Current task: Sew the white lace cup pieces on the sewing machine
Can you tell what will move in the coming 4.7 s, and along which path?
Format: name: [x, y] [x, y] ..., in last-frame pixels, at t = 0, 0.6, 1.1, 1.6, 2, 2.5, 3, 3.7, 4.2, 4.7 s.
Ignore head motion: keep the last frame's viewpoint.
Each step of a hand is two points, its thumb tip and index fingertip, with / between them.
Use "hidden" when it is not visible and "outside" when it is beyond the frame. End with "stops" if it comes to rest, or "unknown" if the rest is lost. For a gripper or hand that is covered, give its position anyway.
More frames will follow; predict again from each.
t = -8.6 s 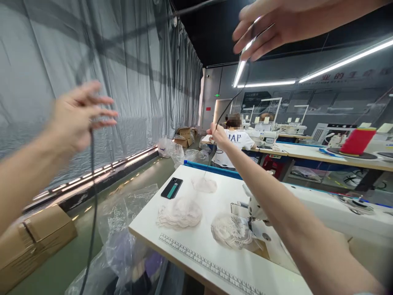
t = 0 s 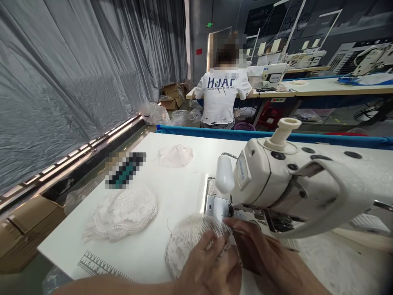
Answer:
white lace cup piece: [198, 244] [197, 241] [192, 252] [198, 251] [193, 230] [194, 225] [194, 221] [209, 234] [207, 234] [206, 233]
left hand: [237, 260]/[240, 263] [238, 271]/[236, 280] [238, 286]/[239, 290] [237, 294]/outside [221, 248]/[228, 246] [223, 241]/[231, 228] [224, 242]/[233, 229] [220, 214]/[225, 207] [221, 212]/[215, 210] [218, 204]/[213, 204]
right hand: [250, 240]/[231, 221] [246, 236]/[225, 221] [224, 225]/[221, 233] [239, 231]/[234, 226] [265, 265]/[239, 246] [259, 264]/[237, 252] [259, 269]/[237, 253] [256, 277]/[232, 248] [260, 271]/[234, 250] [259, 272]/[233, 249]

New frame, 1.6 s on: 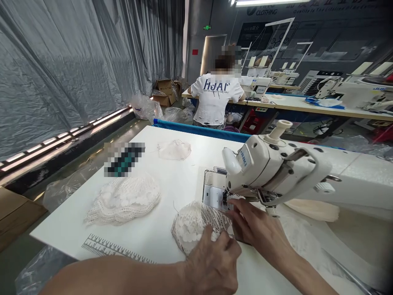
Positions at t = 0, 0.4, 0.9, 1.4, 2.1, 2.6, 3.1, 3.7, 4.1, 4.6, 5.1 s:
white lace cup piece: [199, 229] [195, 212] [196, 208] [196, 205] [209, 215] [206, 215] [205, 214] [199, 206] [198, 205] [200, 193] [202, 186]
left hand: [231, 257]/[229, 259] [218, 225]/[224, 223] [220, 220]/[226, 210] [221, 221]/[228, 210] [218, 199]/[222, 193] [218, 198]/[213, 196] [215, 191]/[210, 192] unknown
right hand: [234, 210]/[229, 207] [253, 233]/[233, 222] [249, 233]/[231, 227] [249, 236]/[231, 228] [246, 243]/[227, 225] [249, 239]/[228, 226] [247, 240]/[228, 225] [252, 235]/[230, 226] [255, 234]/[237, 224] [250, 230]/[230, 218] [249, 230]/[229, 214]

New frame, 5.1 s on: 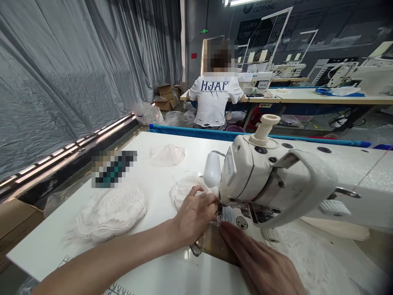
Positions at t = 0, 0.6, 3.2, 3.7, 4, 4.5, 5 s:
white lace cup piece: [192, 195] [194, 196] hidden [268, 283] [291, 283] [336, 283] [336, 283]
white lace cup piece: [319, 258] [319, 258] [319, 258] outside hidden outside outside
left hand: [218, 211]/[213, 215] [216, 220]/[218, 229] unknown
right hand: [246, 251]/[222, 230] [246, 257]/[224, 236] outside unknown

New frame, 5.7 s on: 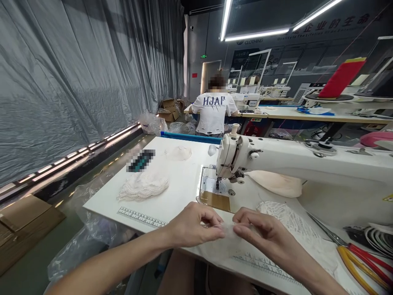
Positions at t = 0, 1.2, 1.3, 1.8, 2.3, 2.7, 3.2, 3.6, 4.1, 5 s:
white lace cup piece: [226, 242] [222, 220] [223, 217] [220, 214] [219, 195] [222, 188] stops
left hand: [227, 235]/[222, 238] [212, 199]/[216, 198] [208, 195]/[213, 195] [215, 198]/[215, 203] [212, 183]/[211, 187] [224, 205]/[217, 201] [217, 192]/[220, 194] [214, 193]/[217, 198] [214, 194]/[216, 202] [213, 195]/[214, 203]
right hand: [233, 225]/[247, 241] [225, 195]/[234, 204] [226, 195]/[232, 203] [231, 200]/[225, 202] [232, 187]/[228, 192] [223, 208]/[223, 200] [228, 193]/[229, 201] [232, 195]/[225, 201] [232, 200]/[225, 206] [231, 204]/[225, 208]

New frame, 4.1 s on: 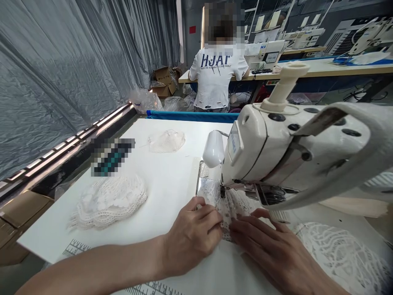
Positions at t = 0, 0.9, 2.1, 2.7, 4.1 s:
white lace cup piece: [228, 209] [227, 207] [225, 203] [215, 187] [186, 250]
left hand: [215, 219]/[217, 232] [212, 220]/[215, 233] [221, 220]/[221, 224] [219, 206]/[222, 207] [196, 288]/outside
right hand: [249, 239]/[234, 238] [246, 243]/[233, 245] [239, 263]/[229, 219] [233, 237]/[226, 204] [247, 269]/[221, 259]

